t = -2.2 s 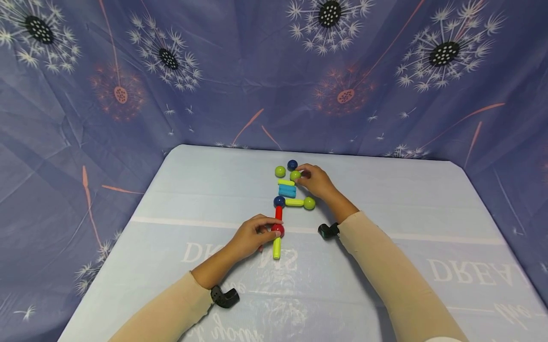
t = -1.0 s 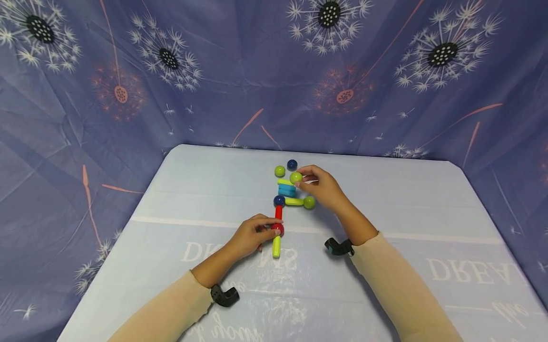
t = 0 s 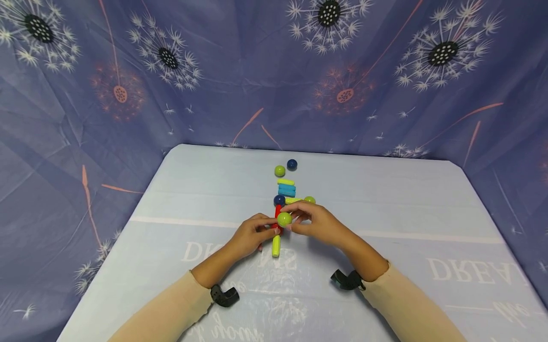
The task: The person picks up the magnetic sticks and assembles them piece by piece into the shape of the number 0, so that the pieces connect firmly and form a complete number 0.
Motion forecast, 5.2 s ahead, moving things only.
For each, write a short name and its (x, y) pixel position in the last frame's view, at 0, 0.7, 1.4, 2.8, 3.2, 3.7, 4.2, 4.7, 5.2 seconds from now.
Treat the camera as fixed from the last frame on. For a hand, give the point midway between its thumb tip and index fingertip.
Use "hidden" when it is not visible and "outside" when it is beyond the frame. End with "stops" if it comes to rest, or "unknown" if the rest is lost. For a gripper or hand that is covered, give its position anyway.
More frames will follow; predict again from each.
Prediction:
green magnetic ball: (284, 219) (274, 261) stops
right hand: (285, 221) (272, 264) (270, 271) (277, 251) (293, 219) (302, 204) (294, 193) (289, 193) (288, 193)

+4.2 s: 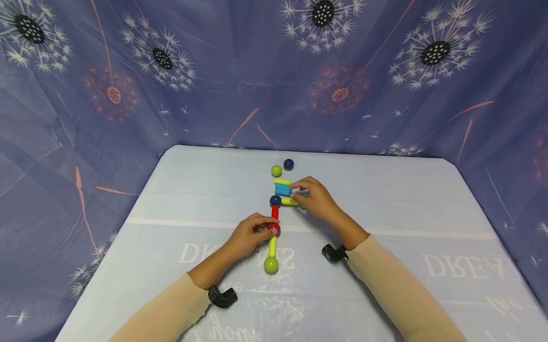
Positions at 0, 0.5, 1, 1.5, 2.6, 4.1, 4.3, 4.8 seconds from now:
light blue magnetic stick: (283, 193) (283, 193) (283, 192) (284, 190) (289, 209) (286, 259) stops
left hand: (277, 229) (277, 229) (277, 229) (277, 229) (275, 224) (275, 223) (274, 222) (275, 245)
right hand: (290, 192) (286, 193) (284, 193) (285, 192) (292, 211) (288, 262) stops

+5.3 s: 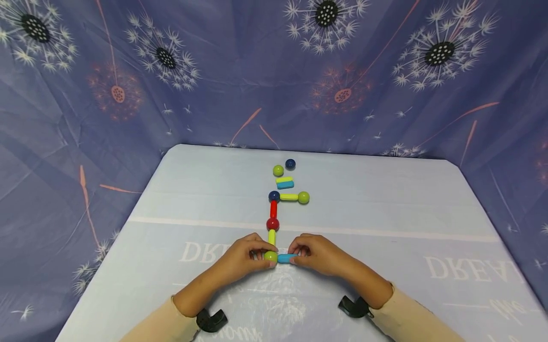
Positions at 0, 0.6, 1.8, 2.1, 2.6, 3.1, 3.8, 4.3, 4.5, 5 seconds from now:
green magnetic ball: (278, 171) (278, 171) (278, 171) (278, 171) (278, 171) (279, 173) (283, 166) (288, 174) (293, 179) (303, 204)
right hand: (290, 261) (294, 221) (287, 174) (282, 173) (277, 170) (277, 171) (282, 165) (287, 172) (292, 179) (302, 205)

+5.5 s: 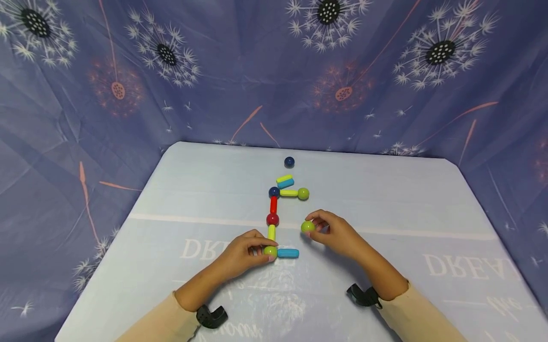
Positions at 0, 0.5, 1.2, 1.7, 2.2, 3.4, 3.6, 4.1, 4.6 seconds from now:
green magnetic ball: (307, 228) (308, 248) (307, 252) stops
left hand: (276, 256) (276, 255) (276, 255) (271, 242) (271, 207) (287, 182) stops
right hand: (307, 229) (307, 251) (305, 257) stops

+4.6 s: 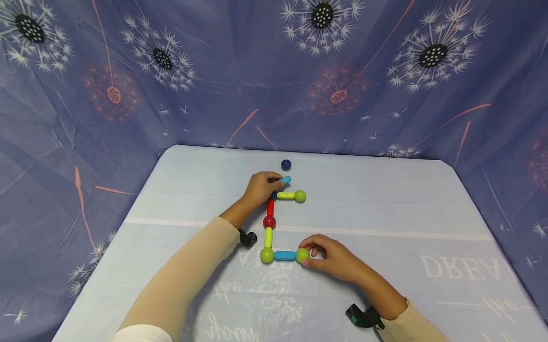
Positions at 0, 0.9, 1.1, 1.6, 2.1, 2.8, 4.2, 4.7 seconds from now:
light blue magnetic stick: (285, 181) (289, 187) (292, 198) (297, 215) (300, 233) stops
left hand: (284, 182) (290, 186) (294, 193) (300, 212) (304, 229) (305, 232) (287, 165) (282, 160)

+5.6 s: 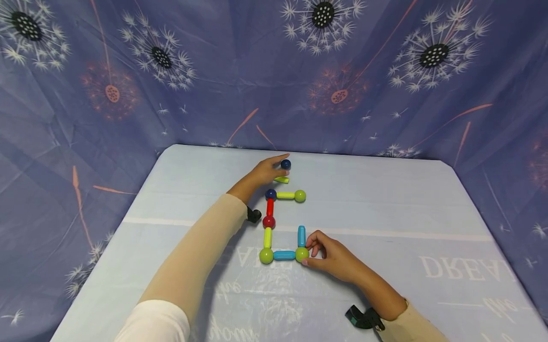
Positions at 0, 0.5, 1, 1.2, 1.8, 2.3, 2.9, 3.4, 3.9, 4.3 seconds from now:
dark blue magnetic ball: (286, 164) (285, 165) (282, 168) (280, 168) (285, 168) (294, 186) (300, 208) (299, 220) stops
left hand: (290, 162) (290, 166) (285, 167) (284, 166) (288, 167) (297, 186) (302, 208) (301, 220) stops

